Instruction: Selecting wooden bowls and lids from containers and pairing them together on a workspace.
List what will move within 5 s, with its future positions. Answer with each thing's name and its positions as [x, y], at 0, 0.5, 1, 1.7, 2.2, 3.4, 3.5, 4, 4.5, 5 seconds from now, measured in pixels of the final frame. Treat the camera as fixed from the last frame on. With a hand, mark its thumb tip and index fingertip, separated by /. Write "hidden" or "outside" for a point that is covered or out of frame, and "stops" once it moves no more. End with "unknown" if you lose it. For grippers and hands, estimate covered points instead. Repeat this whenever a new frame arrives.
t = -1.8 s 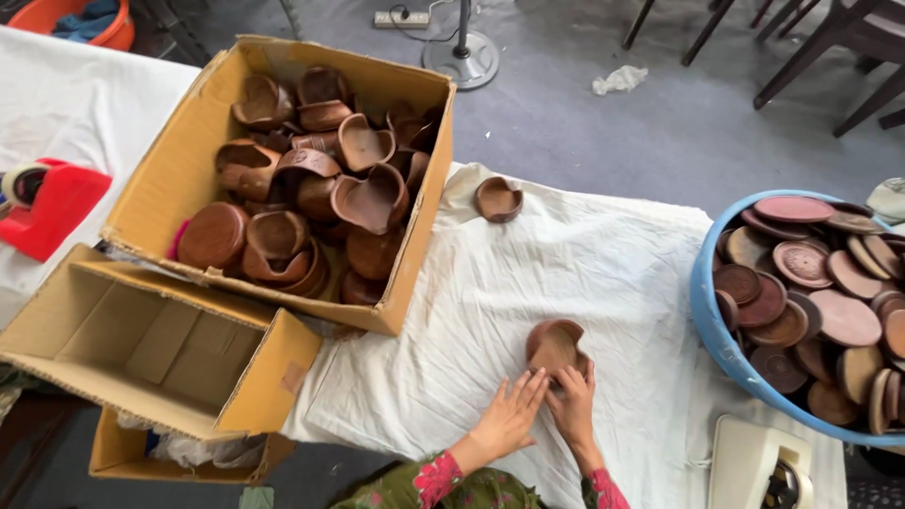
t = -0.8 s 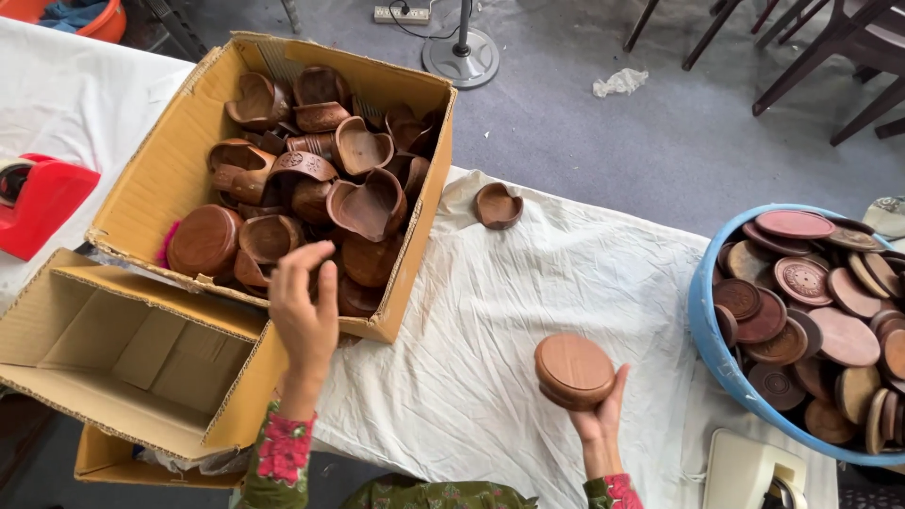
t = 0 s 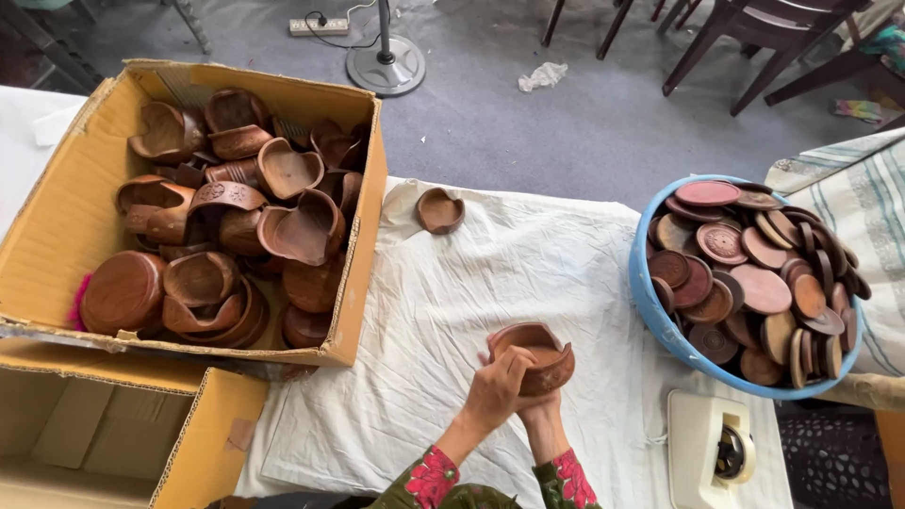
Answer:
large notched wooden bowl: [532, 359] [525, 377] [490, 364] [508, 366] [498, 359] [512, 361] [525, 359] [537, 405] [525, 352] [506, 347]
left hand: [550, 397]/[529, 363] [479, 349]/[492, 332] [446, 339]/[489, 334] [499, 356]/[496, 329] [483, 349]/[480, 326] [529, 360]/[522, 380] [508, 349]/[519, 370] [548, 385]/[536, 390] [505, 342]/[513, 328] [478, 337]/[494, 328]
right hand: [558, 346]/[517, 327] [547, 360]/[544, 338] [512, 392]/[553, 349] [519, 372]/[511, 359] [502, 380]/[495, 373] [529, 368]/[533, 341] [504, 389]/[505, 354] [570, 341]/[549, 363] [507, 366]/[513, 367] [489, 395]/[496, 383]

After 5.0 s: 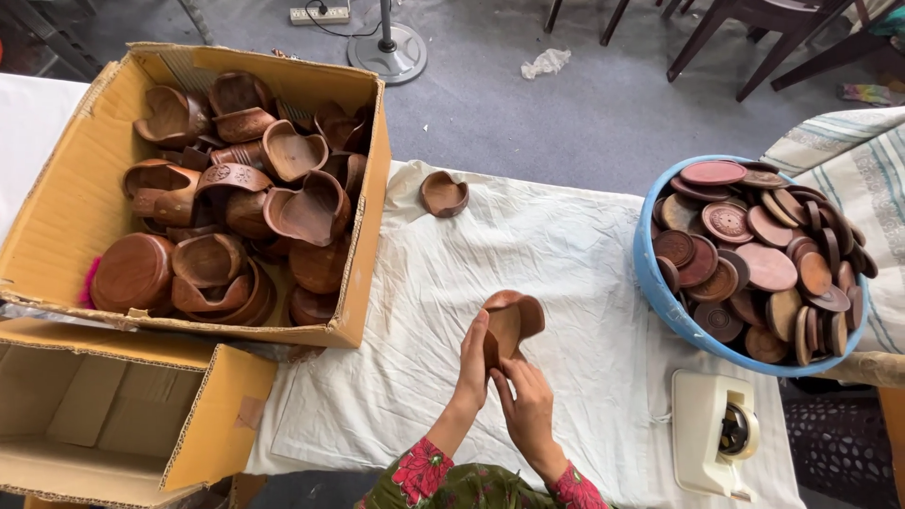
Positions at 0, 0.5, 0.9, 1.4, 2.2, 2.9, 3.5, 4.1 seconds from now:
large notched wooden bowl: [511, 327] [519, 341] [502, 357] [520, 370] [502, 353] [499, 343] [508, 341] [503, 352]
left hand: [483, 317]/[499, 310] [532, 372]/[503, 322] [478, 332]/[510, 330] [532, 383]/[519, 333] [471, 325]/[493, 330] [460, 318]/[487, 318] [511, 340]/[487, 302] [474, 317]/[511, 334]
right hand: [494, 373]/[500, 362] [544, 336]/[532, 331] [486, 382]/[500, 384] [549, 353]/[527, 348] [738, 449]/[751, 439] [674, 375]/[664, 368] [519, 332]/[514, 347] [491, 384]/[508, 376]

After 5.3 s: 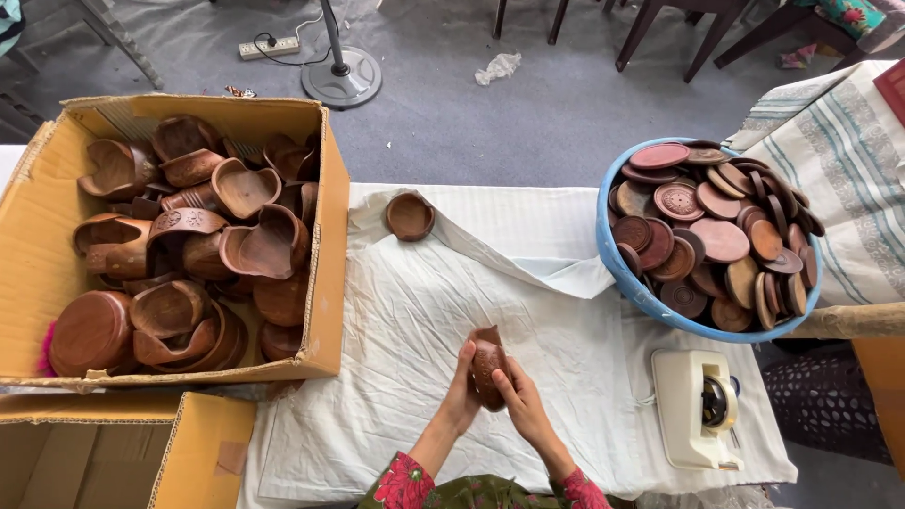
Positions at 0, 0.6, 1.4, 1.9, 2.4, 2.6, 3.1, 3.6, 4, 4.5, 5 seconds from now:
large notched wooden bowl: [489, 368] [480, 370] [487, 363] [487, 363] [487, 363] [487, 363] [486, 356] [471, 341] [502, 353] [456, 355] [458, 356]
small notched wooden bowl: [409, 216] [409, 216] [411, 207] [424, 187] [487, 210] stops
white table cloth: [460, 353] [460, 353] [477, 292] [480, 287] [466, 318] stops
left hand: [466, 345]/[486, 337] [444, 353]/[473, 350] [437, 242]/[403, 201] [451, 214]/[411, 185] [500, 244]/[491, 202] [501, 245]/[488, 199] [428, 354]/[422, 341] [444, 319]/[475, 315] [496, 358]/[470, 316] [415, 333]/[469, 328] [418, 335]/[462, 334]
right hand: [497, 372]/[487, 355] [537, 328]/[545, 309] [523, 254]/[539, 230] [524, 230]/[542, 200] [526, 220]/[546, 195] [526, 223]/[552, 199] [477, 388]/[479, 371] [470, 376]/[469, 360] [535, 348]/[512, 338] [516, 352]/[524, 329] [685, 231]/[725, 212]

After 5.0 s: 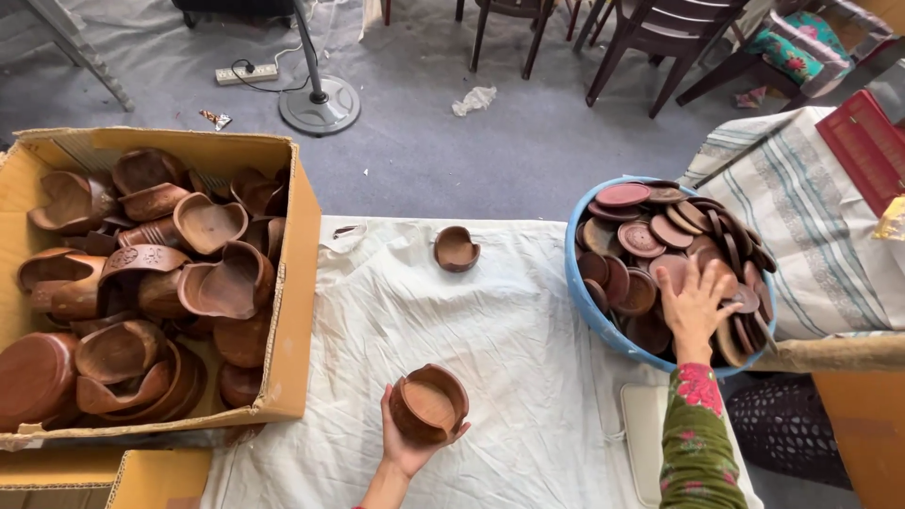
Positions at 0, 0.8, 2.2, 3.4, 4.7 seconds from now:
large notched wooden bowl: [428, 404] [455, 374] [441, 391] stops
stack of dark wooden lids: hidden hidden hidden [706, 266] [755, 304]
left hand: [386, 385]/[433, 380] [421, 352]/[448, 347] [655, 310]/[657, 268] [647, 330]/[660, 294] [646, 352]/[680, 289]
right hand: [653, 274]/[691, 254] [449, 401]/[452, 370] [660, 322]/[671, 273] [702, 284]/[699, 244] [761, 307]/[778, 284]

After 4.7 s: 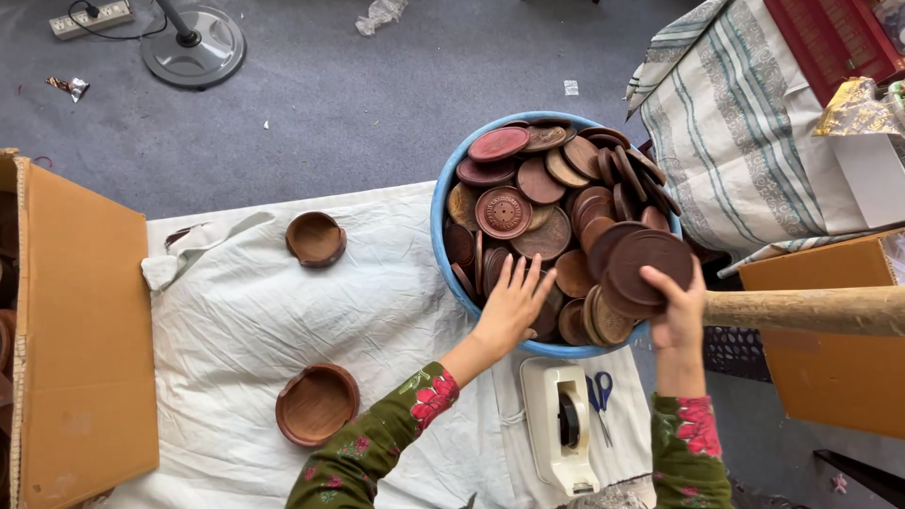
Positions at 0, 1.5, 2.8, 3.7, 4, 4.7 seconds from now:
stack of dark wooden lids: [641, 269] [624, 281] [592, 264] hidden hidden hidden
left hand: [533, 334]/[558, 261] [487, 275]/[521, 261] [499, 201]/[478, 157] [512, 236]/[509, 217] [479, 207]/[457, 170] [530, 239]/[516, 208]
right hand: [644, 274]/[667, 241] [647, 277]/[640, 258] [616, 252]/[619, 222] [503, 208]/[505, 170] [518, 238]/[513, 209] [511, 208]/[509, 182]

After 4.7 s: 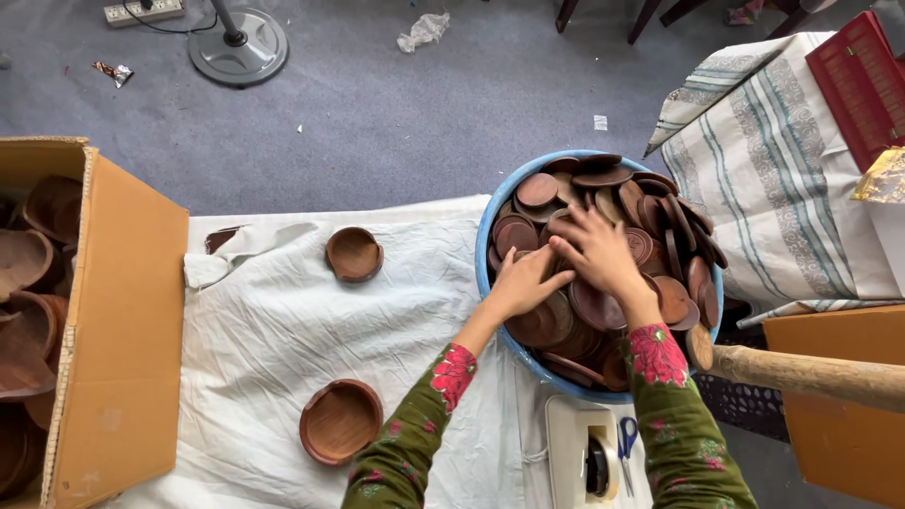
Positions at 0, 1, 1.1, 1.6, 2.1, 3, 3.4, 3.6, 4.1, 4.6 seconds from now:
large notched wooden bowl: [341, 421] [341, 421] [341, 421] [341, 421] [341, 421] [334, 399] [293, 345] [313, 344] [343, 331] [343, 331]
small notched wooden bowl: [353, 254] [353, 254] [353, 254] [353, 254] [353, 254] [353, 254] [353, 254] [353, 254] [353, 254] [386, 232]
white table cloth: [342, 361] [342, 361] [342, 361] [342, 361] [342, 361] [342, 361] [363, 346] [360, 339] [323, 339] [323, 339]
left hand: [570, 276]/[557, 242] [544, 270]/[539, 251] [557, 287]/[544, 252] [307, 326]/[383, 283] [195, 444]/[237, 394] [280, 316]/[273, 299] [279, 255]/[262, 231] [287, 243]/[261, 221] [278, 230]/[250, 206] [353, 239]/[350, 216]
right hand: [557, 244]/[557, 217] [572, 251]/[573, 245] [578, 255]/[578, 247] [852, 430]/[825, 368] [736, 418]/[668, 356] [390, 375]/[389, 343] [352, 335]/[348, 302] [369, 340]/[366, 307] [410, 304]/[418, 287] [394, 268]/[394, 256]

